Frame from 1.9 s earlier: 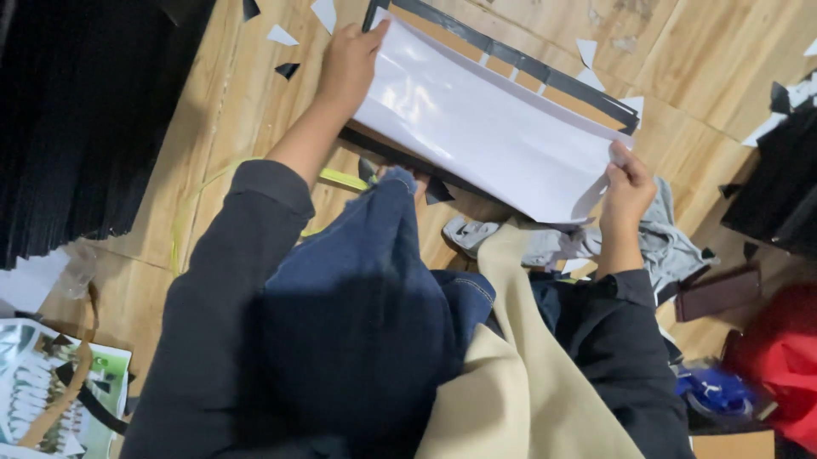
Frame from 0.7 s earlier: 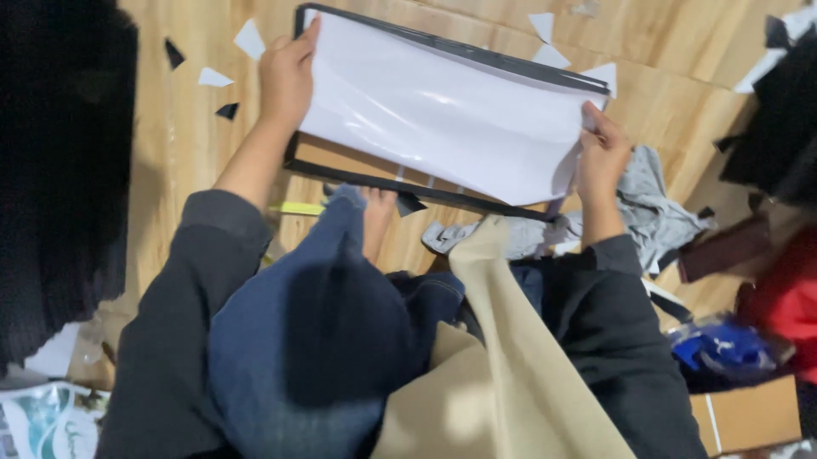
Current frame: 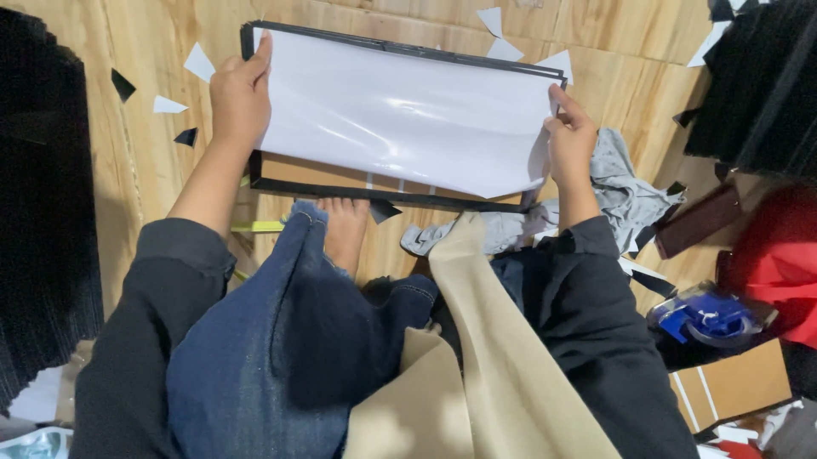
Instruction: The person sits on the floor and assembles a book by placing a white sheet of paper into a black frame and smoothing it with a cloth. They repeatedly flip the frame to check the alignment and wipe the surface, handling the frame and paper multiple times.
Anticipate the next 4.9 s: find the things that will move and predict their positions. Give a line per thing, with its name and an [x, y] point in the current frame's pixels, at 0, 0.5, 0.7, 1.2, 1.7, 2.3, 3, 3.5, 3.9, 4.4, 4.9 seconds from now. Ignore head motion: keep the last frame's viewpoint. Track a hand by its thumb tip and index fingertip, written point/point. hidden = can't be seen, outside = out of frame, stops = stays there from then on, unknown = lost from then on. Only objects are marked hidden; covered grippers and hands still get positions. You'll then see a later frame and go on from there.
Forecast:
grey cloth: [619, 201] [619, 201] [619, 201] [619, 201] [619, 201] [531, 258] [494, 176] [535, 225] [432, 178] [518, 238] [392, 169]
left hand: [260, 68]/[266, 36] [272, 71]/[266, 27] [342, 69]/[360, 31] [375, 101]/[362, 45] [361, 199]/[332, 133] [339, 189]/[317, 141] [328, 187]/[313, 146] [329, 188]/[314, 143] [344, 186]/[334, 141] [350, 192]/[312, 142] [311, 184]/[294, 145]
right hand: [552, 122]/[554, 87] [555, 123]/[552, 89] [507, 83]/[535, 57] [474, 106]/[498, 68] [494, 175]/[521, 138] [541, 228]/[536, 205] [452, 144]/[466, 103] [606, 157]/[608, 161] [358, 187]/[346, 155] [542, 185]/[566, 162] [322, 214]/[301, 183]

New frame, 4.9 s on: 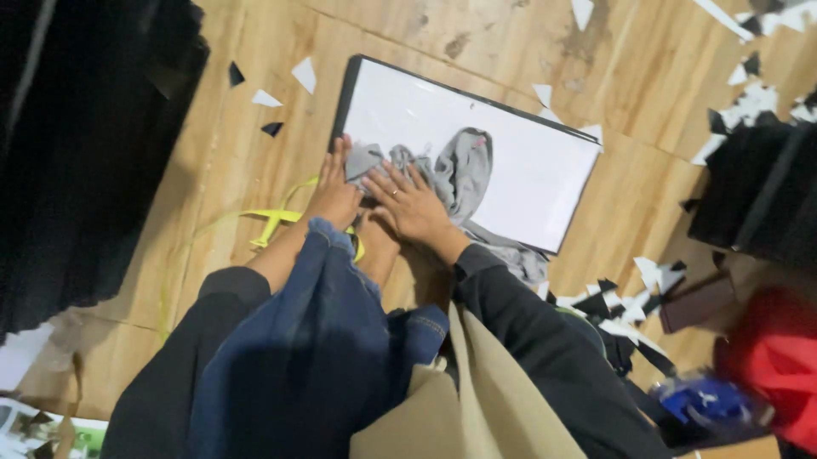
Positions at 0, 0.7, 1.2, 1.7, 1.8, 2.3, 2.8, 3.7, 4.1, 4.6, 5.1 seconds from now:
grey cloth: [447, 185] [452, 134] [496, 168] [482, 179] [479, 198] [483, 220] [495, 226] [486, 219] [477, 231] [522, 188] [549, 210]
left hand: [365, 190]/[360, 154] [347, 187]/[356, 158] [352, 191]/[355, 167] [346, 194]/[358, 169] [349, 192]/[357, 166] [387, 203]/[404, 167] [382, 210]/[400, 175] [382, 217]/[396, 177] [382, 192]/[389, 157] [376, 184]/[375, 146] [379, 181]/[376, 144]
right hand: [374, 213]/[363, 182] [396, 126]/[390, 94] [437, 150]/[437, 141] [427, 158]/[432, 148] [420, 192]/[422, 179] [469, 187]/[481, 162] [473, 205]/[486, 185] [450, 181]/[461, 167] [448, 186]/[460, 167] [501, 146]/[512, 117] [574, 177]/[590, 162]

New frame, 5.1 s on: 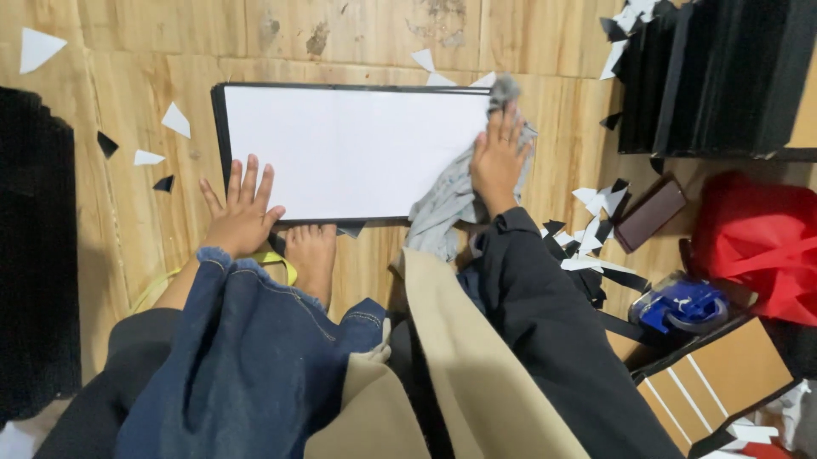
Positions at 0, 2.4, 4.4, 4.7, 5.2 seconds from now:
grey cloth: [466, 179] [526, 222] stops
black-edged cardboard book cover: hidden hidden hidden [740, 144] [567, 157]
left hand: [285, 205]/[270, 169] [286, 203]/[275, 164] [281, 211]/[270, 171] [282, 211]/[269, 170] [261, 148]/[302, 144]

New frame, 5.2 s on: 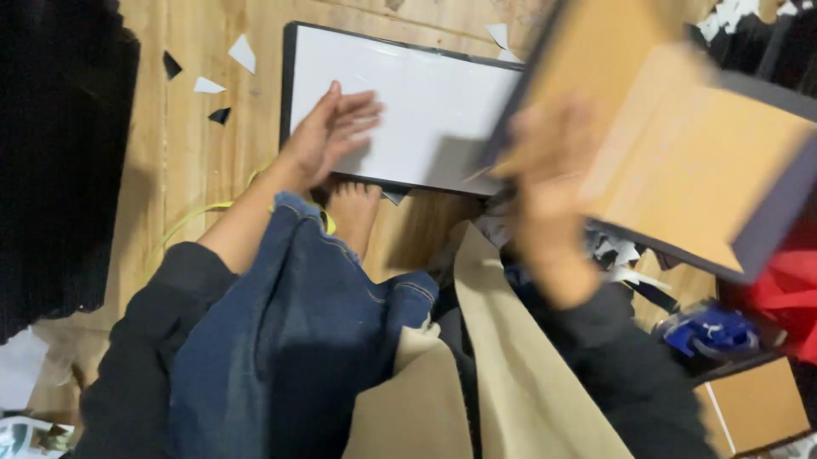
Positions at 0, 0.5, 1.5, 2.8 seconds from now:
black-edged cardboard book cover: [651, 140] [457, 110] [498, 114] hidden
black-edged cardboard book cover: hidden hidden [364, 123] [411, 112]
left hand: [334, 90]/[369, 97] [390, 152]/[374, 120] [325, 146]/[326, 137] [286, 110]/[267, 81]
right hand: [548, 156]/[533, 116] [372, 226]/[392, 153] [510, 154]/[534, 132] unknown

